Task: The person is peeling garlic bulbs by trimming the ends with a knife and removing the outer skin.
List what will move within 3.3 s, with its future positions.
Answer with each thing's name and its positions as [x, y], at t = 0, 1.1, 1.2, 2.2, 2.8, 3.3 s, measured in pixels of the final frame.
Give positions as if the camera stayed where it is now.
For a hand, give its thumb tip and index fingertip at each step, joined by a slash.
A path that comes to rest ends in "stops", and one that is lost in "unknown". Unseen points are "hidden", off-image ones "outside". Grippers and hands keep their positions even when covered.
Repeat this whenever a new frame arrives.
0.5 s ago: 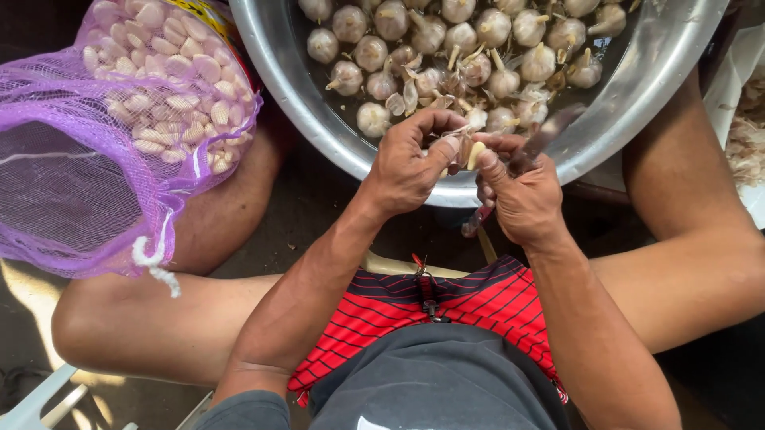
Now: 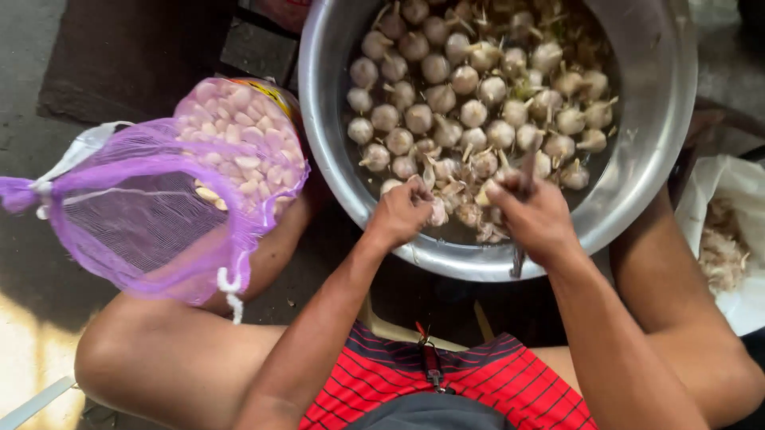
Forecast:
metal knife: [525, 197] [521, 241] [517, 243] [512, 246] [520, 253] [519, 250]
partly peeled garlic bulb: [435, 211] [488, 220] [487, 219] [483, 221] [486, 228] [493, 232]
left hand: [432, 205]/[429, 202] [484, 234]/[479, 219] [488, 231]/[482, 220] [481, 232]/[473, 231] [477, 232]/[465, 234] [487, 248]/[480, 233]
right hand: [478, 186]/[487, 191] [492, 222]/[491, 220] [491, 223]/[491, 222] [491, 232]/[489, 224] [489, 236]/[498, 233] [501, 246]/[507, 229]

